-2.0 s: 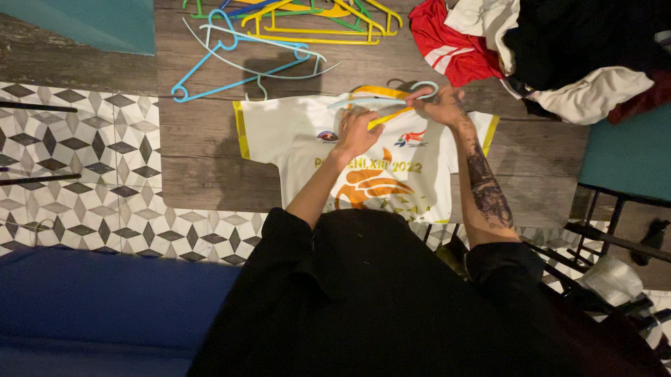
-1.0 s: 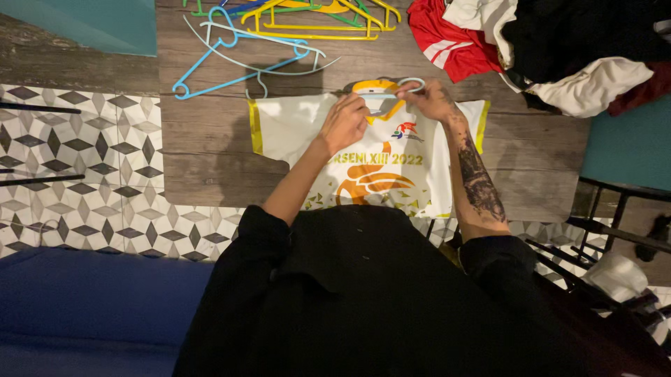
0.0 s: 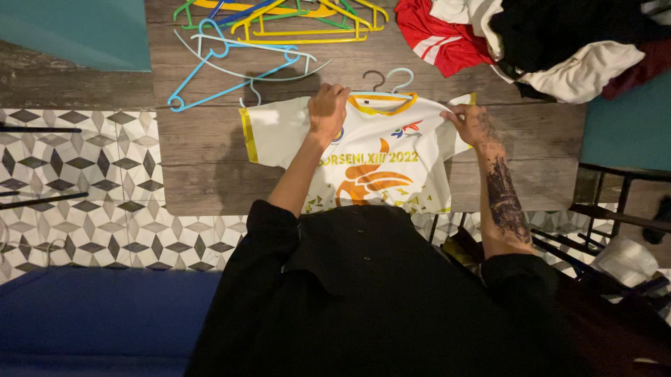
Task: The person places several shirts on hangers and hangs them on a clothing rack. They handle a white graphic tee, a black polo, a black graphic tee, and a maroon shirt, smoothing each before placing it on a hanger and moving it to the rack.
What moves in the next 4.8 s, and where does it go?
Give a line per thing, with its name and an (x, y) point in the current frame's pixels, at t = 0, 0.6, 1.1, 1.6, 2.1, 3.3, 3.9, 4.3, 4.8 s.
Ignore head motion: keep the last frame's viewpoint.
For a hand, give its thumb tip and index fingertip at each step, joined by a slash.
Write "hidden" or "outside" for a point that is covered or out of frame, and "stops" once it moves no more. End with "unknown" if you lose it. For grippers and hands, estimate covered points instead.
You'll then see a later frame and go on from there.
white graphic tee with yellow trim: (369, 158) (381, 151) (408, 156) (471, 183) (539, 236) outside outside outside (647, 329)
pale blue hanger: (386, 96) (400, 86) (477, 122) (630, 222) outside outside outside outside outside
left hand: (341, 102)/(348, 92) (351, 92)/(355, 84) (366, 118)/(380, 104) (469, 135)/(468, 120) (541, 178)/(585, 141) outside outside outside outside
right hand: (443, 115)/(448, 110) (430, 94)/(432, 83) (514, 136)/(520, 127) (655, 266)/outside outside outside outside outside outside

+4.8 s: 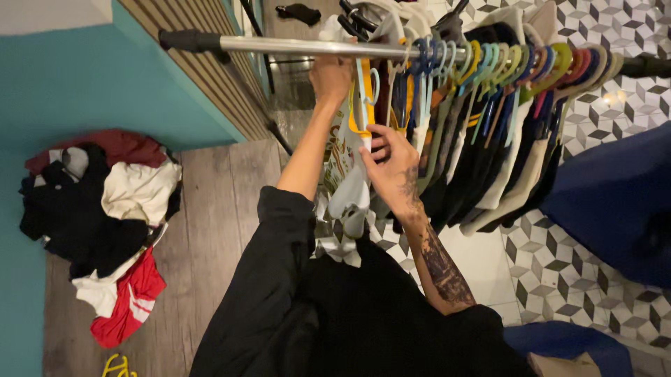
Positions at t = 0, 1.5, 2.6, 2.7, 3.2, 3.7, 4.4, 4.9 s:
white graphic tee with yellow trim: (346, 173) (345, 207) (323, 199) stops
pale blue hanger: (364, 94) (370, 183) hidden hidden hidden hidden hidden hidden
black polo with gray collar: (63, 183) (63, 183) (63, 183) (63, 183) (63, 183) (63, 183) outside outside
left hand: (350, 51)/(347, 40) (367, 224)/(368, 207) outside outside outside (64, 338)/(20, 339) (56, 355)/(12, 363) outside
right hand: (362, 147)/(370, 125) (347, 194)/(349, 188) (202, 356)/(189, 322) (184, 362)/(171, 327) (128, 339)/(111, 306) (10, 240)/outside outside outside

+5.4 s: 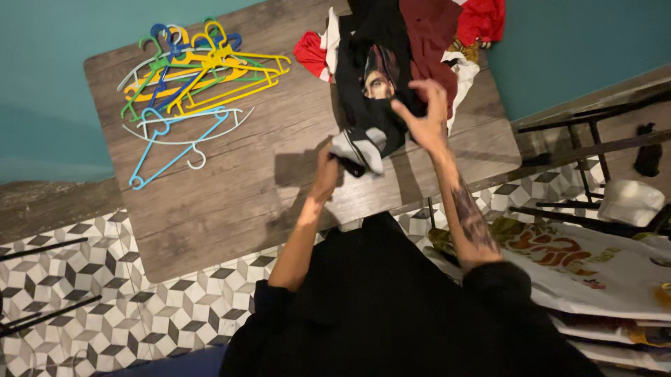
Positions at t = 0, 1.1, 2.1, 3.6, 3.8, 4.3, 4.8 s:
black polo with gray collar: (362, 136) (311, 147) (327, 146) (315, 133) (315, 133) (315, 133) (321, 135)
yellow hanger: (222, 84) (222, 84) (222, 84) (222, 84) (232, 70) (272, 88) (286, 115)
black graphic tee with face print: (375, 68) (401, 51) (417, 86) stops
left hand: (342, 154)/(351, 143) (263, 168)/(265, 159) (322, 172)/(312, 155) (250, 99)/(248, 87) (245, 76)/(241, 63) (296, 115)/(296, 100) (288, 162)/(255, 162)
right hand: (392, 110)/(409, 80) (419, 42)/(441, 11) (342, 158)/(334, 131) (332, 119)/(338, 94) (331, 120)/(338, 94) (345, 119)/(360, 91) (335, 169)/(350, 167)

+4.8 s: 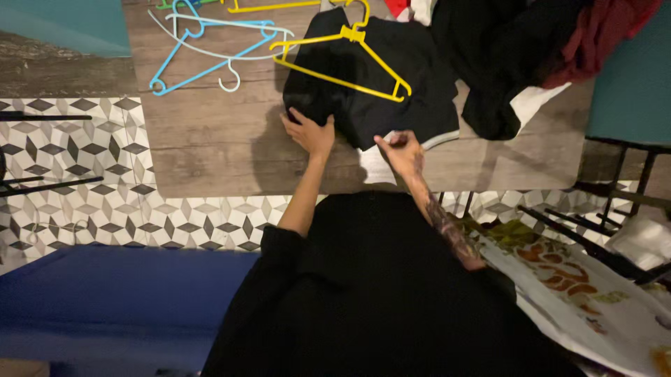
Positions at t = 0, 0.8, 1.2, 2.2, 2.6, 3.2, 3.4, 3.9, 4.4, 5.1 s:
black polo with gray collar: (372, 84) (373, 84) (374, 84) (377, 86) (394, 75) (379, 100) (383, 100) (380, 125) (361, 142) (345, 141)
left hand: (330, 115)/(294, 104) (319, 107)/(296, 97) (310, 111)/(305, 102) (335, 139)/(325, 126) (345, 92)/(345, 89) (344, 133)/(329, 126) (332, 113)/(318, 113) (332, 153)/(311, 145) (310, 186)/(300, 176) (260, 197)/(254, 195)
right hand: (379, 141)/(396, 142) (397, 134)/(419, 109) (415, 123)/(424, 115) (452, 142)/(462, 134) (509, 102)/(520, 92) (485, 130)/(496, 125) (492, 140)/(497, 128) (468, 176)/(475, 159) (429, 220)/(436, 205) (447, 197)/(452, 194)

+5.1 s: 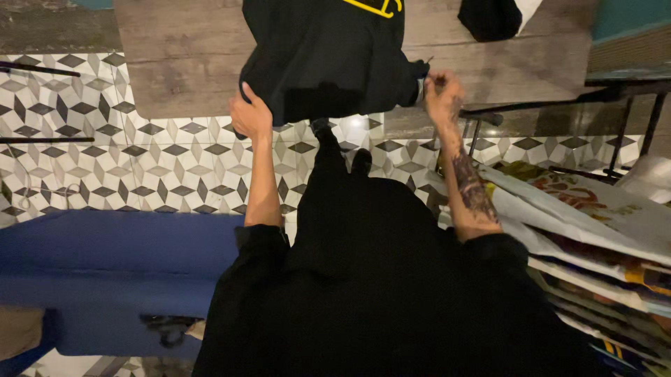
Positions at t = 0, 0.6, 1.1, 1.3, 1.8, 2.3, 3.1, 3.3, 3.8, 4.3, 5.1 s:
black polo with gray collar: (330, 58) (340, 43) (348, 29) (349, 25) (350, 41) (329, 40) (341, 34) (341, 36) (338, 24) (350, 21) (358, 62)
left hand: (247, 84)/(242, 91) (289, 64)/(260, 50) (289, 65)/(268, 46) (291, 59)/(271, 51) (290, 23)/(285, 18) (203, 25)/outside outside outside outside (313, 47)/(291, 11) (326, 93)/(296, 60)
right hand: (429, 80)/(433, 76) (407, 37)/(419, 35) outside outside (397, 35)/(437, 18) (396, 29)/(438, 15) outside outside outside (410, 60)/(434, 46) (429, 99)/(448, 97)

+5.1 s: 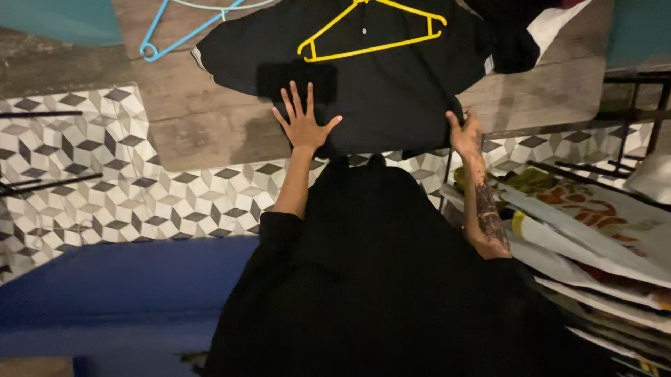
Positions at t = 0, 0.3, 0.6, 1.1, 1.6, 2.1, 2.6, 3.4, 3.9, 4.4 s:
black polo with gray collar: (372, 79) (368, 76) (363, 73) (350, 64) (346, 69) (350, 69) (362, 66) stops
left hand: (342, 117)/(308, 83) (341, 117)/(304, 91) (293, 93)/(271, 81) (242, 54)/(221, 29) (241, 80)/(218, 66) (266, 54)/(233, 28) (314, 66)/(285, 30) (313, 61)/(282, 26) outside outside
right hand: (448, 114)/(466, 109) (440, 123)/(476, 110) (395, 105)/(418, 63) (372, 97)/(406, 45) (369, 95)/(406, 45) (390, 66)/(413, 40) (459, 29)/(479, 13) (426, 30)/outside (410, 43)/(442, 23) (413, 51)/(443, 27)

